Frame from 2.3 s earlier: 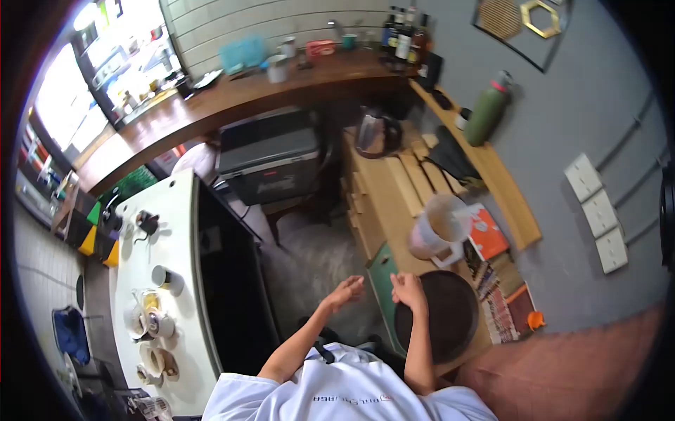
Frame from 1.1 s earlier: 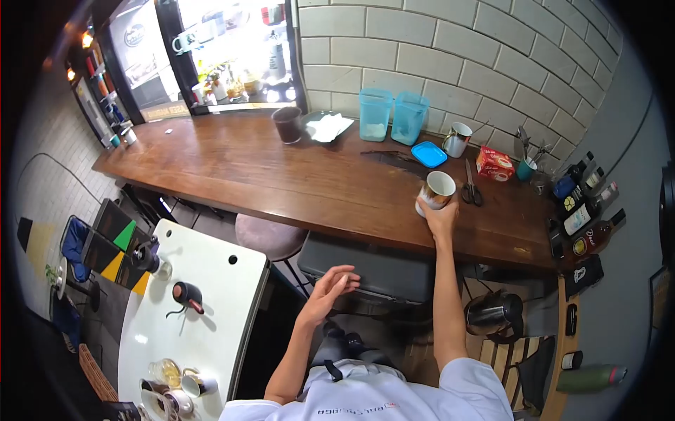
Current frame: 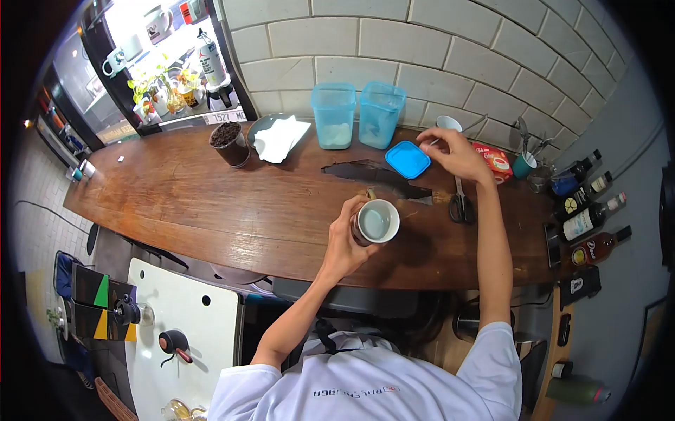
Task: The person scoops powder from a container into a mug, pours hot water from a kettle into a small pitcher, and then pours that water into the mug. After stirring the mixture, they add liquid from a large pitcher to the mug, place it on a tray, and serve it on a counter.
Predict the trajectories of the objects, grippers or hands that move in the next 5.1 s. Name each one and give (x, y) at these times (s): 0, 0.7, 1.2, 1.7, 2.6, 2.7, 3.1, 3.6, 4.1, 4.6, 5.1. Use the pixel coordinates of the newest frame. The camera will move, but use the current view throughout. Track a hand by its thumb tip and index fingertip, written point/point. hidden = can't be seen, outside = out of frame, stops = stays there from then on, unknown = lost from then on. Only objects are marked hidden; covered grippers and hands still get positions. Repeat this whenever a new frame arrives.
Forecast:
white mug with gold handle: (374, 222) (354, 228) (333, 223) (330, 221) (322, 220) (323, 220) (323, 217) (321, 215) (320, 213) (318, 213) (316, 219)
long metal spoon: (392, 103) (389, 99) (390, 108) (390, 101) (333, 100) (333, 104) (341, 104) (344, 97) (351, 94) (342, 122) (315, 198)
left hand: (386, 240)/(368, 197) (367, 244)/(342, 203) (354, 236)/(319, 201) (348, 234)/(315, 199) (336, 235)/(310, 193) (336, 235)/(310, 194) (335, 233)/(309, 193) (336, 229)/(308, 193) (336, 224)/(306, 189) (336, 223)/(303, 190) (339, 230)/(301, 194)
right hand: (422, 149)/(420, 142) (387, 104)/(403, 105) (401, 114)/(405, 109) (400, 89)/(404, 85) (334, 89)/(331, 87) (333, 94)/(330, 92) (343, 95)/(345, 99) (354, 82)/(351, 87) (387, 71)/(383, 76) (392, 81)/(386, 91) (351, 185)/(346, 186)

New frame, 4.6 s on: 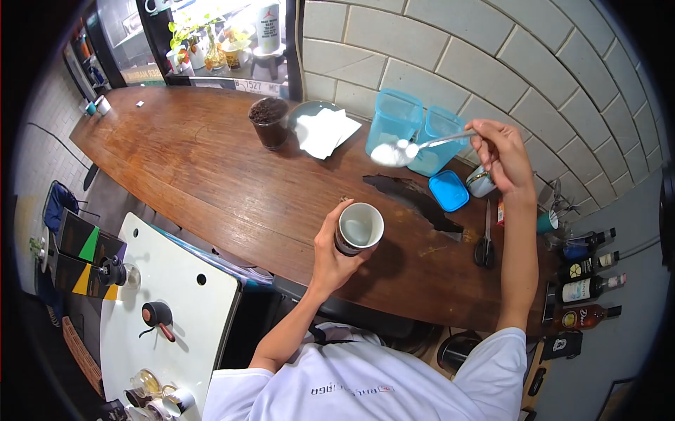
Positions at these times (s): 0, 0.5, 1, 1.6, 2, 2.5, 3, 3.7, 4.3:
white mug with gold handle: (359, 228) (358, 237) (359, 248) (362, 258) (363, 255) (369, 254) (365, 256) (343, 303) (209, 391)
long metal spoon: (420, 146) (383, 228) (482, 164) (462, 104) (473, 110) (462, 134) (464, 134) (464, 134) hidden
left hand: (374, 243)/(349, 200) (378, 254)/(348, 205) (374, 260)/(351, 220) (375, 267)/(356, 230) (375, 268)/(356, 230) (386, 269)/(362, 229) (393, 272)/(367, 227) (373, 310)/(339, 270) (228, 393)/(196, 379)
right hand: (479, 120)/(468, 127) (422, 223)/(415, 221) (543, 181)/(529, 171) (490, 94)/(482, 95) (501, 99)/(496, 101) (471, 120)/(467, 123) (527, 179)/(519, 170) (452, 212)/(446, 215) (169, 327)/(174, 319)

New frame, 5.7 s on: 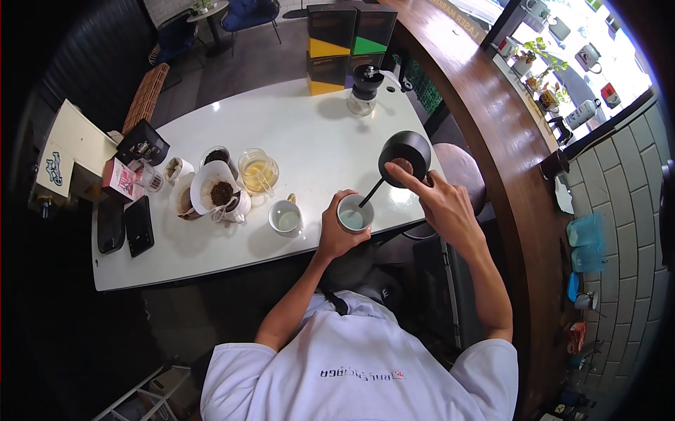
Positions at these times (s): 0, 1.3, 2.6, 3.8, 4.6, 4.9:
white mug with gold handle: (354, 214) (355, 221) (351, 193) (376, 206) stops
small black gooseneck pitcher: (405, 158) (399, 186) (446, 204) (545, 366) (547, 363) (550, 367)
round black lid with wooden knob: (400, 168) (392, 222) (457, 201) (552, 369) (556, 365) (566, 376)
left hand: (370, 226)/(357, 193) (376, 236)/(360, 198) (368, 203)/(352, 177) (518, 364)/(520, 360) (537, 367)/(535, 374) (541, 369)/(539, 377)
right hand: (426, 194)/(392, 164) (425, 223)/(378, 234) (447, 229)/(466, 194) (535, 373)/(554, 373) (556, 361)/(556, 365) (566, 374)/(561, 380)

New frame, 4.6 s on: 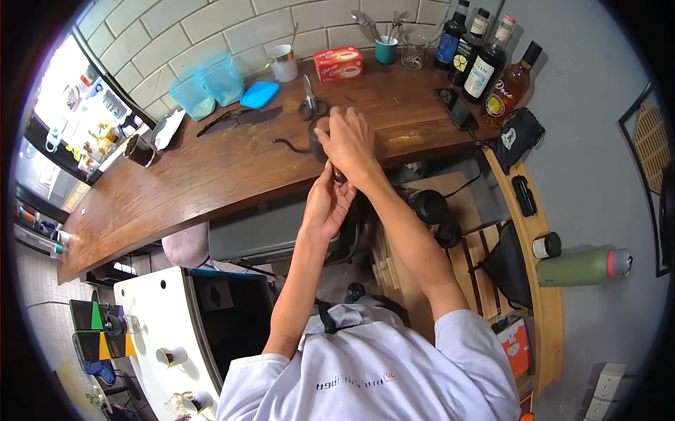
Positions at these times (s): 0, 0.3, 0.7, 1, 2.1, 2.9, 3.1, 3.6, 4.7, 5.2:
small black gooseneck pitcher: (325, 141) (327, 138) (326, 139) (329, 148) (332, 245) (337, 238) (339, 239) (331, 245) (336, 245) (339, 242)
round black lid with wooden knob: (326, 126) (348, 98) (375, 134) stops
steel electric kettle: (430, 214) (430, 214) (430, 214) (430, 214) (418, 217) (415, 227) (401, 238) (378, 251) (380, 250) (385, 246)
left hand: (326, 163)/(343, 160) (323, 161)/(341, 158) (321, 151)/(334, 154) (314, 171)/(331, 182) (331, 273)/(321, 279) (337, 258)/(339, 264) (339, 260)/(343, 260) (331, 264)/(335, 267) stops
right hand: (319, 128)/(334, 120) (344, 101)/(362, 102) (373, 137)/(386, 131) (390, 137)/(404, 129) (456, 211)/(453, 232) (453, 206)/(464, 227) (431, 214)/(449, 232) (392, 224)/(422, 238) (393, 223)/(423, 232) (402, 218)/(430, 226)

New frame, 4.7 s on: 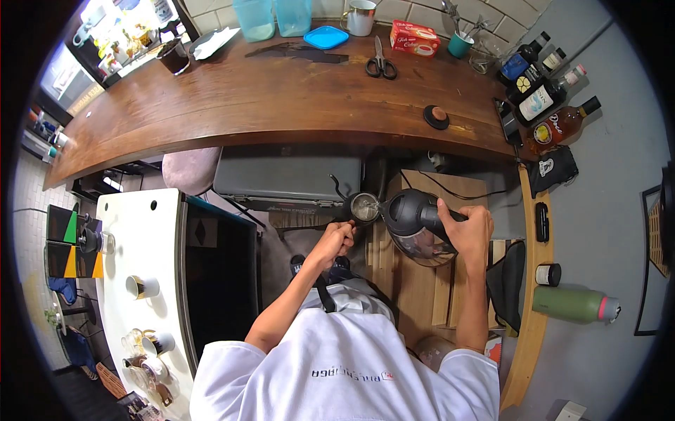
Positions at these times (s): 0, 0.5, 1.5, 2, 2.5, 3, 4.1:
small black gooseneck pitcher: (363, 208) (367, 207) (375, 208) (363, 209) (365, 210) (360, 209) (264, 216)
steel electric kettle: (420, 225) (421, 224) (454, 209) (438, 212) (439, 212) (440, 211) (433, 213)
left hand: (350, 231)/(353, 233) (355, 231)/(357, 232) (361, 233)/(363, 232) (352, 234)/(354, 234) (353, 237)/(354, 236) (348, 236)/(350, 235) (265, 250)/(270, 250)
right hand: (438, 202)/(459, 221) (445, 201)/(464, 218) (492, 224)/(480, 242) (477, 224)/(465, 233) (480, 220)/(467, 236) (485, 214)/(474, 226) (324, 189)/(328, 192)

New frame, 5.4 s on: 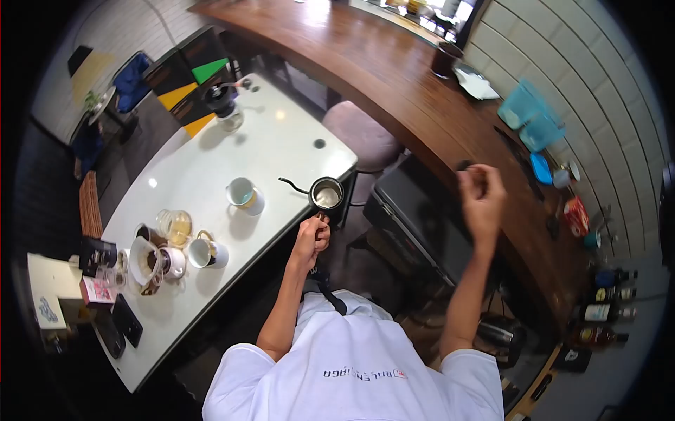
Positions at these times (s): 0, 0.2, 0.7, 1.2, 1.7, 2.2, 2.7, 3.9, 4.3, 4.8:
small black gooseneck pitcher: (326, 195) (306, 188) (291, 183) (290, 181) (290, 176) (289, 152) (260, 145) (258, 143) (268, 148) (294, 155)
round black lid with wooden knob: (467, 172) (332, 172) (290, 175) (284, 175) (289, 169) (287, 146) (251, 151) (248, 150) (262, 147) (294, 145)
left hand: (324, 221)/(326, 223) (305, 212)/(307, 213) (295, 203)/(298, 207) (282, 214)/(289, 218) (253, 213)/(227, 202) (261, 196)/(231, 180) (268, 203)/(240, 185) (269, 204)/(240, 186) (268, 203)/(238, 185) (263, 198)/(235, 183)
right hand: (462, 175)/(472, 172) (333, 176)/(343, 165) (289, 181)/(297, 170) (290, 183)/(300, 159) (297, 200)/(303, 161) (306, 172)/(295, 136) (291, 170)/(249, 149) (287, 168)/(243, 149) (292, 172)/(263, 139) (308, 173)/(302, 136)

